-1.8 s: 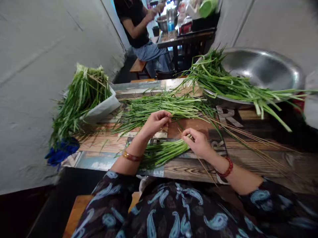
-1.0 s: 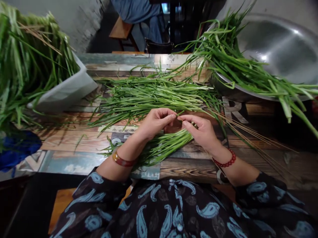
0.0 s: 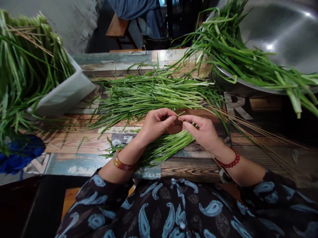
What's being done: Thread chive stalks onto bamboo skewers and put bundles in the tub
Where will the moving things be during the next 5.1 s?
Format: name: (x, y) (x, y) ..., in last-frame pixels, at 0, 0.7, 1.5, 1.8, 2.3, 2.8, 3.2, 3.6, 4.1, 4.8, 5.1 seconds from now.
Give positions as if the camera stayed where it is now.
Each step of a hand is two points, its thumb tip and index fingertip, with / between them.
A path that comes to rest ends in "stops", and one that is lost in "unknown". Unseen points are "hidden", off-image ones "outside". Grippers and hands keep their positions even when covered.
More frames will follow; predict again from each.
bundle of green chives: (168, 145) (169, 147) (169, 149) (168, 148) (165, 148) (164, 141) (162, 139) (166, 137) (169, 144) (171, 144) (172, 144)
single chive stalk: (168, 123) (169, 127) (170, 137) hidden hidden hidden hidden hidden hidden hidden hidden
single chive stalk: hidden hidden hidden hidden (174, 99) (169, 99) (125, 52) (162, 117) (165, 114) (169, 121) (169, 122)
left hand: (179, 118)/(178, 120) (179, 122)/(180, 126) (186, 132)/(188, 133) (182, 127)/(182, 126) (181, 103)/(182, 100) (175, 98)/(174, 100) (130, 75)/(132, 75) (167, 117)/(167, 120) (180, 113)/(175, 112) (180, 120)/(183, 119) (179, 122)/(183, 120)
right hand: (184, 123)/(177, 120) (184, 123)/(182, 112) (190, 116)/(189, 126) (185, 119)/(186, 123) (184, 121)/(184, 123) (189, 115)/(187, 115) (186, 116)/(185, 114) (192, 113)/(190, 114) (186, 124)/(184, 122) (188, 124)/(181, 119) (187, 124)/(181, 120)

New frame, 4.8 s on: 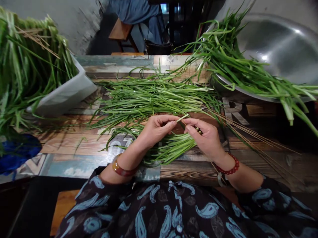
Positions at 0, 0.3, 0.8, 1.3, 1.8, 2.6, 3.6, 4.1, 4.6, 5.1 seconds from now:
single chive stalk: (170, 124) (170, 125) (171, 125) (171, 126) (171, 127) (172, 127) (169, 134) (167, 135) (168, 134) hidden
single chive stalk: hidden hidden hidden hidden hidden hidden hidden hidden (163, 117) (170, 120)
left hand: (181, 123)/(183, 123) (180, 125)/(184, 123) (181, 123)/(182, 124) (180, 124)/(182, 125) (180, 125)/(180, 128) (179, 125)/(179, 129) (171, 116)/(177, 111) (172, 116)/(172, 118) (164, 115)/(167, 116) (175, 119)/(175, 120)

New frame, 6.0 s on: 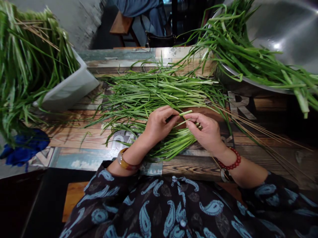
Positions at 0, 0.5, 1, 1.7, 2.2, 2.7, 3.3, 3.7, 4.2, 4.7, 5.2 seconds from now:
bundle of green chives: (173, 141) (174, 142) (174, 143) (174, 141) (168, 147) (170, 146) stops
left hand: (179, 116)/(179, 118) (180, 117)/(177, 119) (180, 118)/(177, 122) (183, 120)/(183, 120) (171, 115)/(173, 116) (171, 115)/(173, 119) (179, 118)/(180, 120) (178, 117)/(179, 120) (178, 118)/(180, 121) (181, 120)/(181, 124) (178, 117)/(179, 120)
right hand: (188, 122)/(183, 119) (187, 121)/(188, 117) (187, 120)/(185, 109) (185, 119)/(185, 115) (182, 131)/(180, 133) (183, 127)/(183, 128) (185, 122)/(181, 120) (186, 121)/(182, 120) (186, 121)/(182, 120) (185, 122)/(182, 117) (185, 122)/(180, 119)

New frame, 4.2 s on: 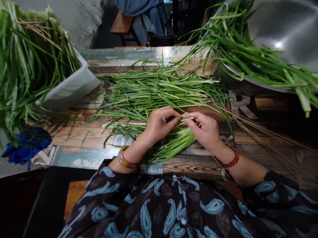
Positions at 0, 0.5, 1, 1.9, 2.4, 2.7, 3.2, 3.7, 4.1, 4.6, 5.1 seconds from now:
left hand: (179, 117)/(181, 120) (182, 119)/(182, 123) (179, 116)/(180, 119) (178, 116)/(180, 120) (181, 117)/(180, 121) (181, 118)/(182, 121) (180, 117)/(183, 119) (183, 119)/(184, 123) (183, 120)/(183, 123) (184, 122)/(184, 126) (177, 110)/(180, 107)
right hand: (187, 120)/(183, 119) (185, 121)/(183, 116) (185, 121)/(181, 118) (186, 121)/(182, 118) (186, 120)/(187, 110) (185, 121)/(184, 111) (186, 120)/(184, 116) (185, 121)/(185, 119) (188, 119)/(185, 116) (188, 119)/(184, 119) (187, 120)/(184, 122)

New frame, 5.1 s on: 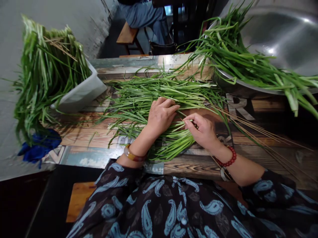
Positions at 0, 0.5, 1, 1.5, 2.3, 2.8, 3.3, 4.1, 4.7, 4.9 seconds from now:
bundle of green chives: (173, 141) (174, 139) (174, 139) (174, 140) (174, 140) (174, 140) (174, 140) (175, 139) (168, 134) (167, 133)
thin bamboo skewer: (204, 144) (206, 143) (205, 143) (205, 143) (205, 143) (205, 143) (205, 143) (206, 143) (203, 131) (203, 129)
single chive stalk: (169, 111) (174, 114) (173, 117) (174, 118) (174, 119) (174, 119) (174, 118) (176, 120) hidden hidden
left hand: (177, 112)/(180, 109) (176, 115)/(181, 113) (180, 116)/(181, 118) (180, 116)/(181, 119) (180, 117)/(183, 117) (180, 117)/(183, 117) (180, 116)/(182, 117) (185, 121)/(187, 116) (177, 112)/(173, 117) (175, 110)/(172, 114)
right hand: (186, 121)/(184, 123) (189, 118)/(187, 120) (189, 118)/(187, 120) (189, 118)/(187, 120) (188, 118)/(186, 119) (188, 118)/(186, 119) (189, 118)/(186, 120) (193, 114)/(188, 112) (186, 124)/(191, 130) (187, 125)/(189, 130)

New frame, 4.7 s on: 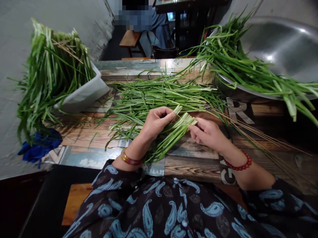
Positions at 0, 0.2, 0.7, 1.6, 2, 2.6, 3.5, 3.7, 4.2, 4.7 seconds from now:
bundle of green chives: (170, 136) (168, 135) (169, 136) (166, 139) (166, 145) (165, 150) (169, 124) (161, 145) (166, 149) (166, 144)
thin bamboo skewer: (204, 134) (204, 132) (204, 135) (205, 135) (207, 144) (207, 161) (238, 147) (204, 172) (209, 176) (207, 159)
left hand: (179, 114)/(175, 119) (177, 113)/(174, 117) (181, 117)/(174, 126) (183, 126)/(181, 125) (185, 128)/(176, 135) (169, 114)/(175, 111) (130, 138)/(132, 129) (134, 141)/(136, 130) (179, 152)/(184, 136) unknown
right hand: (187, 127)/(192, 133) (189, 127)/(190, 132) (189, 127)/(193, 137) (186, 128)/(189, 135) (187, 136)/(191, 141) (190, 148)/(191, 145) (213, 126)/(216, 109) (192, 142)/(193, 130) (191, 143)/(191, 127) (189, 123)/(188, 125)

